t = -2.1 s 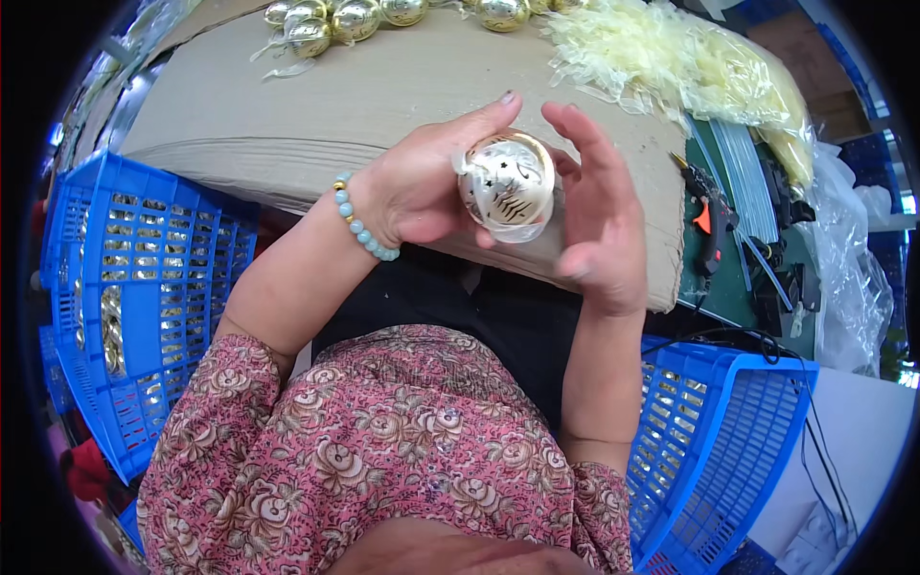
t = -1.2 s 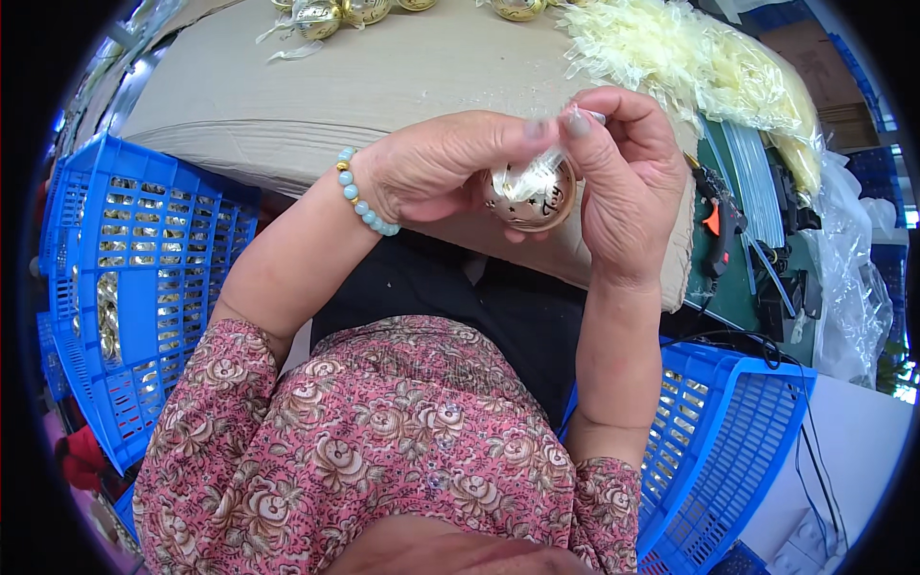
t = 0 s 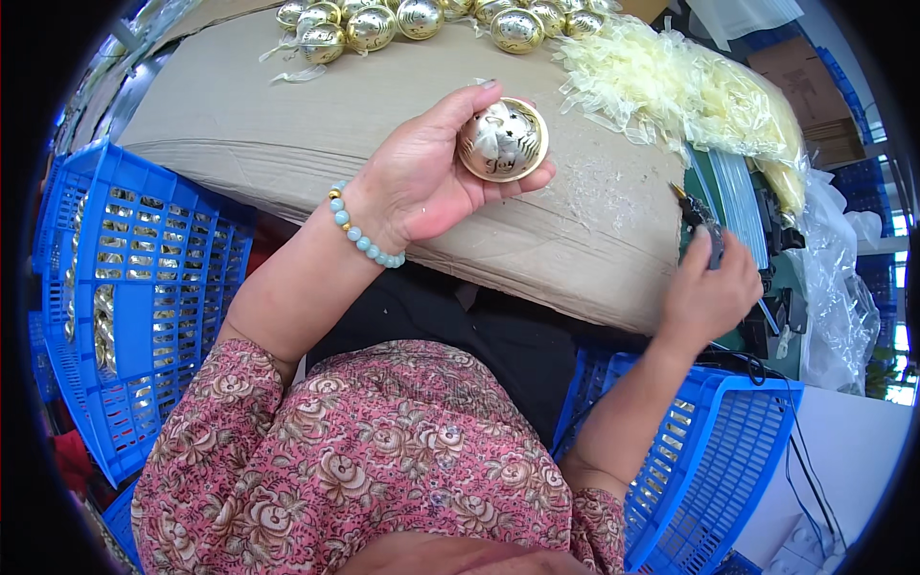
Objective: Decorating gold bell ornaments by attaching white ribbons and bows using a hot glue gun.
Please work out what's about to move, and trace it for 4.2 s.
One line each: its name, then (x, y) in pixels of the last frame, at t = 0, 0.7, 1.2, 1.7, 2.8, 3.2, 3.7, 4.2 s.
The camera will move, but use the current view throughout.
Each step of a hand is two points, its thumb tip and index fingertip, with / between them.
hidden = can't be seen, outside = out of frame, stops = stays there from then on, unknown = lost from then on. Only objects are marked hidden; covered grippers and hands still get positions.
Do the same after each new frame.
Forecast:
gold bell ornament: (503, 139) (519, 136) (529, 141) (533, 146) (478, 125) (530, 157) (554, 207) (532, 163)
black hot glue gun with orange trigger: (701, 223) (713, 236) (645, 189) (644, 188) hidden hidden hidden (693, 217)
sheer white ribbon bow: hidden hidden hidden hidden (606, 146) (600, 156) (604, 196) (606, 200)
left hand: (485, 88)/(529, 109) (514, 95)/(526, 107) (519, 98)/(536, 110) (522, 104)/(540, 118) (463, 88)/(501, 99) (528, 116)/(563, 130) (569, 196)/(594, 191) (523, 114)/(562, 124)
right hand: (706, 233)/(727, 232) (685, 274)/(703, 241) (637, 231)/(646, 195) (637, 231)/(636, 209) (624, 202)/(619, 184) (635, 172)/(641, 165) (622, 203)/(621, 214) (625, 234)/(618, 223)

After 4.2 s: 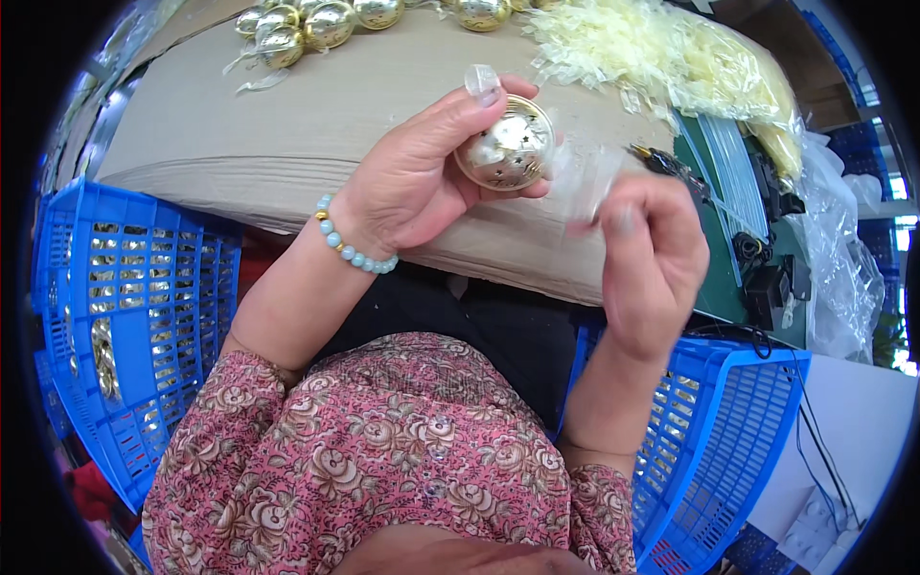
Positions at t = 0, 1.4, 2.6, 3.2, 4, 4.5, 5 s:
gold bell ornament: (505, 144) (501, 166) hidden hidden hidden hidden hidden
gold bell ornament: (479, 10) (479, 10) (509, 1) (534, 101) (527, 135) (522, 158) (518, 156)
sheer white ribbon bow: (584, 180) (526, 138) hidden hidden hidden hidden hidden
left hand: (489, 93)/(534, 98) (496, 118)/(527, 121) (521, 13)/outside (528, 48)/(563, 79) (518, 78)/(551, 82) (524, 127)/(559, 118) (523, 130)/(554, 120)
right hand: (610, 215)/(602, 203) (536, 156)/(543, 171) (791, 406)/(796, 395) (612, 147)/(611, 132) (570, 136)/(571, 107) (632, 145)/(640, 124) (611, 153)/(616, 131)

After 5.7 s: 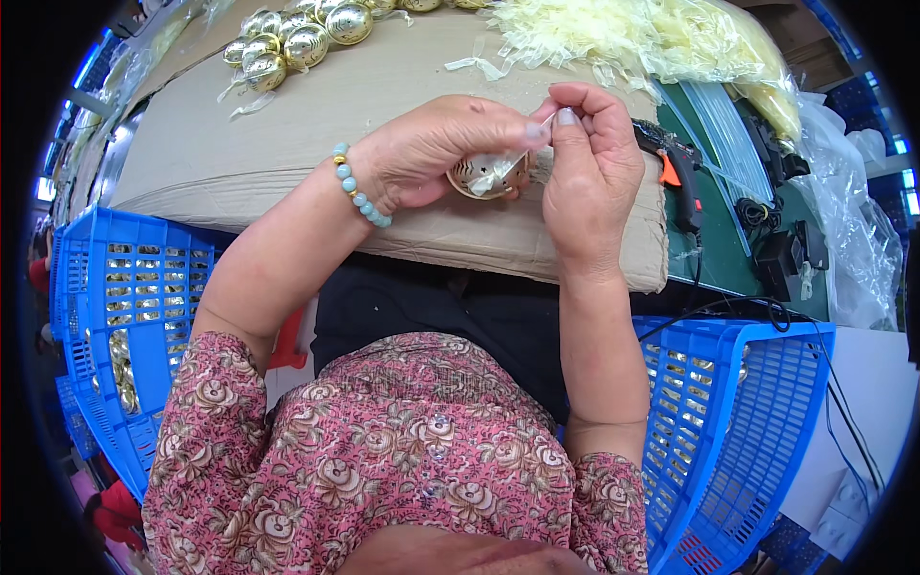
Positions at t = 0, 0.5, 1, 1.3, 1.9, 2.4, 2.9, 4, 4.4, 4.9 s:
gold bell ornament: (486, 164) (483, 99) (488, 104) (481, 100) (485, 106) (481, 110) (459, 106) (488, 125) stops
black hot glue gun with orange trigger: (674, 155) (667, 153) (643, 124) (633, 131) (604, 129) (632, 133) (673, 158) stops
sheer white ribbon bow: hidden hidden hidden hidden hidden hidden hidden (575, 110) (491, 166) (533, 117)
left hand: (529, 137)/(539, 148) (493, 53)/(500, 66) (483, 54)/(491, 66) (472, 55)/(484, 61) (474, 61)/(486, 65) (474, 60)/(487, 68) (449, 59)/(467, 64) (479, 65)/(512, 65) (476, 60)/(496, 67) (451, 63)/(500, 73)
right hand: (563, 116)/(559, 91) (675, 196)/(699, 202) (653, 194)/(642, 152) (630, 195)/(623, 148) (608, 182)/(601, 160) (641, 176)/(629, 160) (660, 103)/(658, 94) (559, 108)/(556, 82) (520, 154)/(506, 145) (525, 118)/(529, 110)

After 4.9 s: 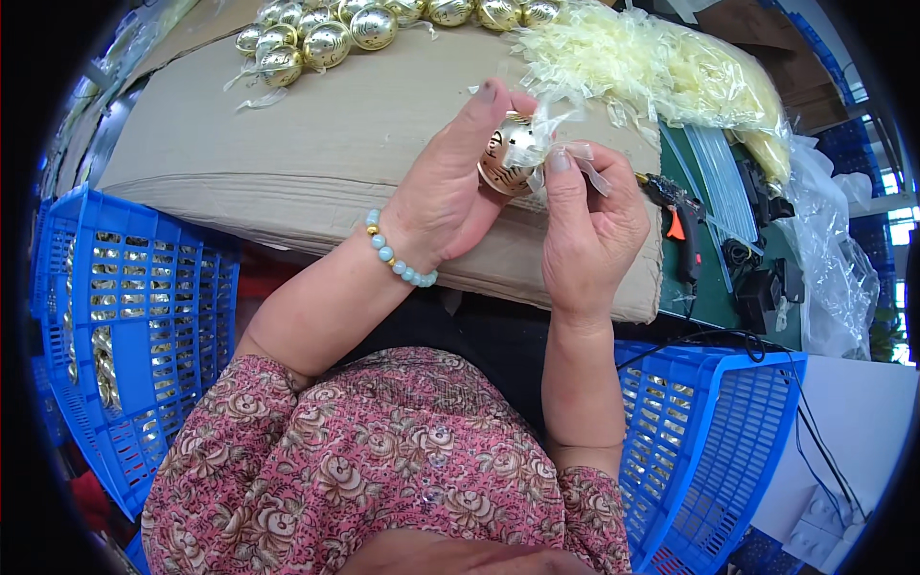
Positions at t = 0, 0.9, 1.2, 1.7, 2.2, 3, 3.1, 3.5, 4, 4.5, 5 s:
gold bell ornament: (513, 155) (517, 172) (509, 163) (781, 367) hidden hidden hidden hidden hidden hidden hidden
gold bell ornament: (372, 27) (372, 27) (372, 27) (375, 30) (432, 29) (486, 127) (482, 121) (512, 154) (508, 143) (493, 143) (499, 160)
sheer white ribbon bow: (562, 158) (539, 155) (544, 142) hidden hidden hidden hidden hidden hidden hidden hidden
left hand: (494, 94)/(533, 108) (512, 132)/(525, 124) (494, 115)/(520, 115) (390, 15)/outside (432, 17)/(444, 14) (480, 74)/(515, 113) (476, 64)/(512, 106) (509, 77)/(539, 139) (491, 86)/(528, 118) (485, 79)/(522, 113) (506, 90)/(531, 128)
right hand: (555, 158)/(558, 150) (549, 165)/(553, 162) (568, 166)/(566, 153) (767, 352)/(803, 365) (694, 262)/(694, 254) (481, 250)/(489, 249) (490, 272)/(494, 266) (538, 166)/(548, 151) (606, 163)/(580, 151) (591, 155)/(575, 123) (538, 146)/(536, 125)

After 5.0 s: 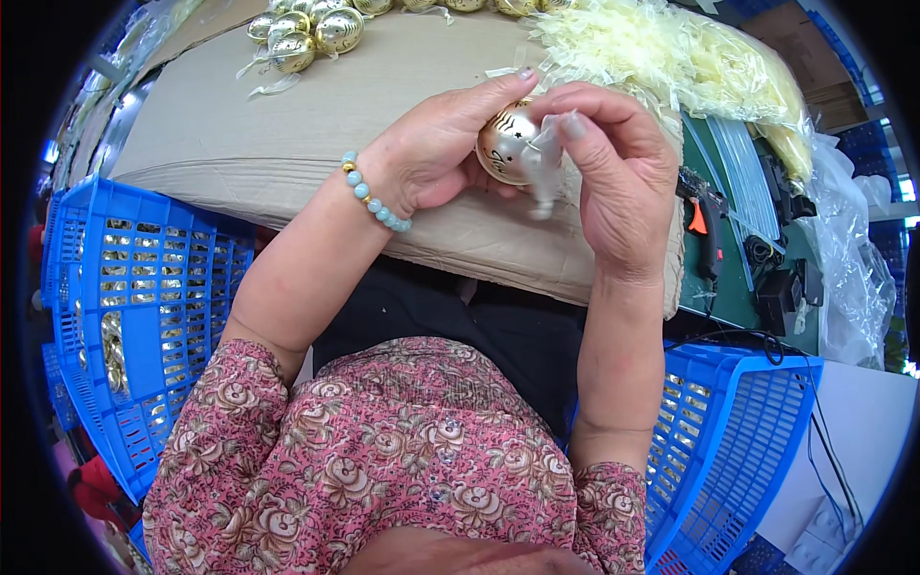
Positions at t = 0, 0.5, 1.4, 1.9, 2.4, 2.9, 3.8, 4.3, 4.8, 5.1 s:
gold bell ornament: (517, 144) (518, 152) (500, 118) (476, 107) (484, 108) (500, 113) (505, 119) (490, 118) (472, 114) (384, 78)
black hot glue gun with orange trigger: (703, 201) (703, 201) (703, 201) (698, 195) (706, 195) (636, 160) (648, 159) (636, 156) (622, 151) (671, 188)
left hand: (525, 73)/(550, 113) (533, 85)/(557, 119) (501, 74)/(527, 80) (476, 58)/(508, 69) (483, 62)/(513, 73) (500, 67)/(524, 83) (509, 71)/(529, 90) (502, 69)/(525, 88) (489, 70)/(514, 85) (387, 45)/(419, 50)
right hand: (558, 129)/(556, 108) (592, 95)/(616, 73) (516, 150)/(516, 135) (709, 218)/(729, 221) (712, 232)/(705, 207) (629, 214)/(640, 167) (640, 206)/(660, 163) (639, 200)/(644, 164) (636, 193)/(633, 159) (691, 184)/(704, 195)

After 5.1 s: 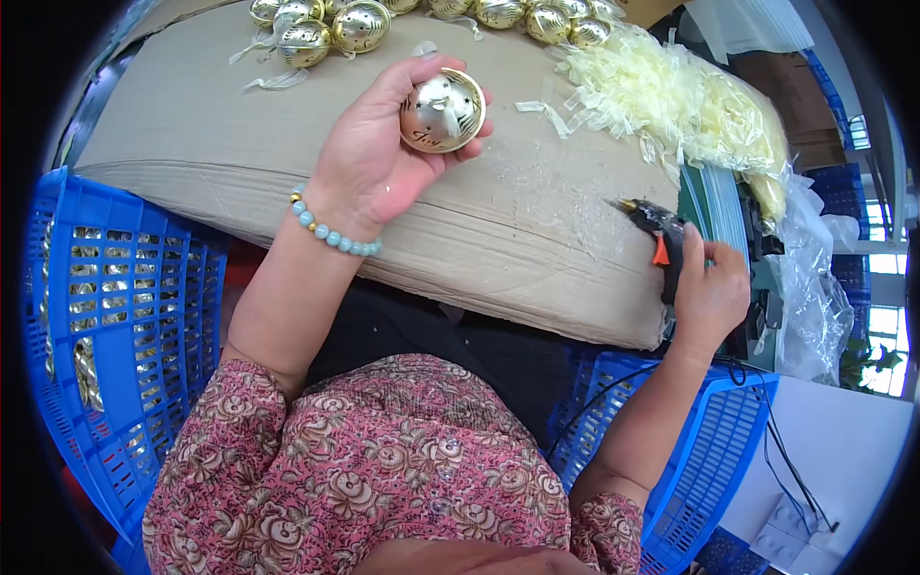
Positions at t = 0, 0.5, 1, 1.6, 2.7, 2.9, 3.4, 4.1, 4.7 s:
gold bell ornament: (441, 111) (446, 150) (511, 209) (518, 216) (521, 212) (510, 213) (505, 220) (681, 283) hidden
gold bell ornament: (361, 27) (361, 27) (361, 27) (361, 27) (361, 27) (361, 27) (361, 27) (361, 27) (405, 67)
black hot glue gun with orange trigger: (666, 231) (670, 243) (677, 263) stops
sheer white ribbon bow: (543, 114) (555, 126) (595, 205) (587, 263) (580, 232) (559, 226) (534, 207) hidden hidden
left hand: (429, 61)/(460, 71) (450, 101)/(483, 111) (512, 154)/(556, 167) (532, 159)/(560, 176) (541, 230)/(544, 162) (520, 181)/(537, 157) (494, 169)/(515, 165) (482, 93)/(497, 92) (381, 28)/(413, 42)
right hand: (686, 232)/(694, 241) (586, 128)/(588, 119) (634, 198)/(614, 175) (594, 225)/(606, 208) (572, 212)/(582, 212) (557, 209)/(566, 209) (551, 191)/(544, 199) (640, 294)/(734, 281) (645, 270)/(669, 239)

